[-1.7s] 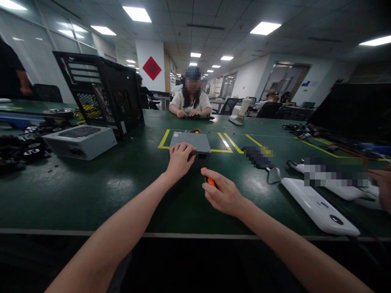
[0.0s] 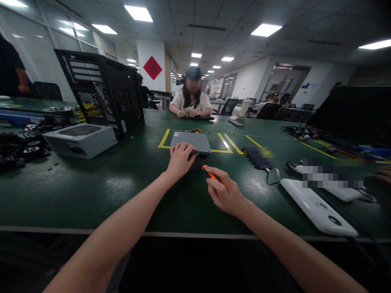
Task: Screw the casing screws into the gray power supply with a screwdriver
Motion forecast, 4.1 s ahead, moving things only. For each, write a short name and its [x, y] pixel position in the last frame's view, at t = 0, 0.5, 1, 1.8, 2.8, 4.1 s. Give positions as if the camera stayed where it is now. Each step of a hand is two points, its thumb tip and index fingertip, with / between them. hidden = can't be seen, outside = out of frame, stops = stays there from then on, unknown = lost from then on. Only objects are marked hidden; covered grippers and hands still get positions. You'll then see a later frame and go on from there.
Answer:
orange and black screwdriver: [209, 173] [207, 176] [208, 177] [207, 178] [209, 175] [237, 185]
right hand: [211, 185]/[204, 183] [209, 187]/[202, 187] [207, 188]/[201, 187] [205, 189]/[201, 188] [210, 185]/[203, 185] [239, 195]/[239, 194]

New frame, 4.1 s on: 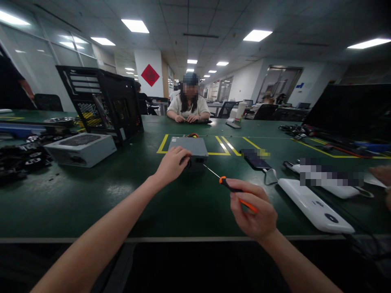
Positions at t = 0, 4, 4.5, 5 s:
small casing screw: hidden [185, 215] [180, 205] [185, 201]
left hand: [188, 160]/[192, 157] [184, 209]/[184, 215] [179, 199]/[181, 204] [184, 194]/[186, 200]

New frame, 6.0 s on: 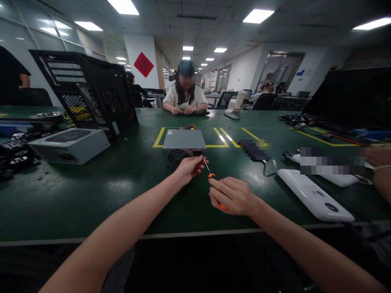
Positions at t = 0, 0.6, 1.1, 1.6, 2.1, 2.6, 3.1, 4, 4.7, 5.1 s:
orange and black screwdriver: [214, 184] [215, 180] [215, 180] [216, 175] [214, 175] [210, 168] stops
left hand: [203, 157]/[206, 158] [203, 157]/[207, 157] [203, 157]/[207, 156] [203, 159]/[207, 157] [184, 151]/[192, 144] [180, 149]/[188, 143] [180, 150]/[187, 143] [181, 152]/[188, 144] [181, 154]/[189, 145] [183, 157]/[189, 146]
right hand: [212, 192]/[211, 192] [211, 188]/[211, 188] [212, 188]/[211, 188] [212, 184]/[213, 180] [211, 185]/[213, 181] [210, 179]/[207, 177] [208, 179]/[205, 179] [209, 177]/[205, 175] [210, 180]/[204, 179] [211, 180]/[204, 178]

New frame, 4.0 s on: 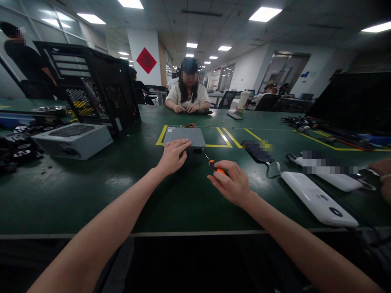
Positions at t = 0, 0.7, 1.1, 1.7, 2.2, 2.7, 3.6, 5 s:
left hand: [185, 151]/[193, 143] [185, 153]/[193, 144] [188, 156]/[193, 145] [190, 157]/[194, 145] stops

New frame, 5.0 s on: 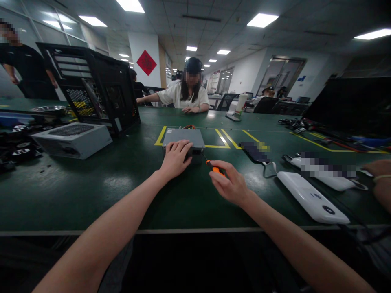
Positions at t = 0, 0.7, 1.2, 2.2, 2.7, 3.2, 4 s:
left hand: [190, 157]/[194, 145] [190, 157]/[194, 145] [190, 157]/[194, 145] [197, 156]/[192, 145] [194, 159]/[194, 145] [197, 156]/[193, 145] [198, 155]/[193, 145]

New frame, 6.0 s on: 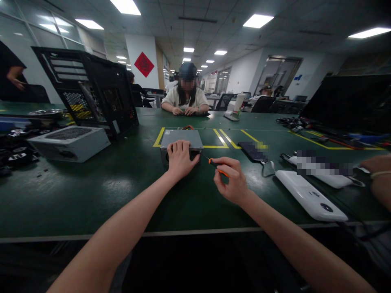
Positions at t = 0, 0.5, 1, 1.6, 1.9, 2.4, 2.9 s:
orange and black screwdriver: [215, 165] [214, 167] [214, 166] [215, 165] [215, 166] [225, 165] [216, 166]
left hand: [197, 155]/[190, 146] [197, 155]/[190, 146] [197, 155]/[190, 145] [197, 154]/[190, 145] [197, 154]/[190, 145] [197, 156]/[190, 145] [192, 165]/[194, 148]
right hand: [216, 173]/[215, 168] [215, 174]/[214, 168] [215, 175]/[212, 170] [216, 174]/[214, 169] [216, 175]/[215, 169] [226, 169]/[233, 162] [207, 144]/[209, 145]

